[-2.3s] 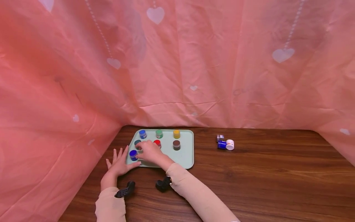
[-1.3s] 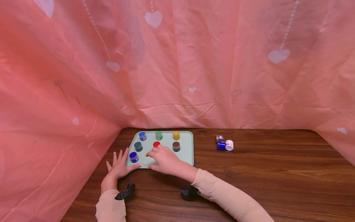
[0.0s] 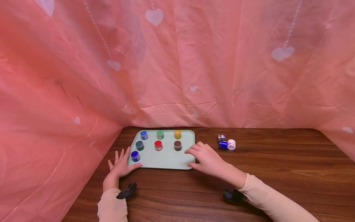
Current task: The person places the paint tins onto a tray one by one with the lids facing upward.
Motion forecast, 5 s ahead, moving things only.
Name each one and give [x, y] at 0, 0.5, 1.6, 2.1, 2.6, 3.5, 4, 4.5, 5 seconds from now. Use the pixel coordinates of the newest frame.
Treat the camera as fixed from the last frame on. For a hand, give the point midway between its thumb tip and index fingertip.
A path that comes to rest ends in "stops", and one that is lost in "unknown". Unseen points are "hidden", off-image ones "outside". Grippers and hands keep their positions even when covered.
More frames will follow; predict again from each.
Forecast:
dark blue paint tin: [223, 145] [223, 145] [223, 145] [223, 145] [223, 145] [222, 148] [209, 149] [193, 152] [182, 153]
right hand: [189, 160] [205, 153] [224, 143] [225, 144] [225, 146] [224, 150] [211, 150] [196, 153] [185, 154]

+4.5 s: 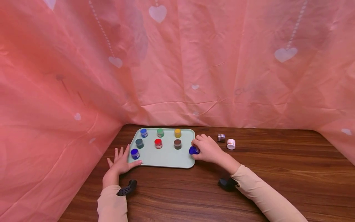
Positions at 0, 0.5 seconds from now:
dark blue paint tin: [194, 150] [183, 152]
right hand: [196, 152] [185, 153]

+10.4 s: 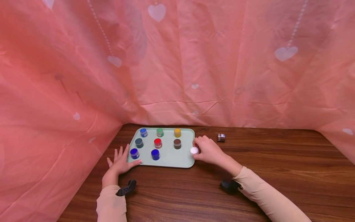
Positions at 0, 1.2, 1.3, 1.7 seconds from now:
white paint tin: [195, 150] [177, 154] [176, 154] [174, 154]
right hand: [198, 152] [180, 156] [179, 155] [176, 154]

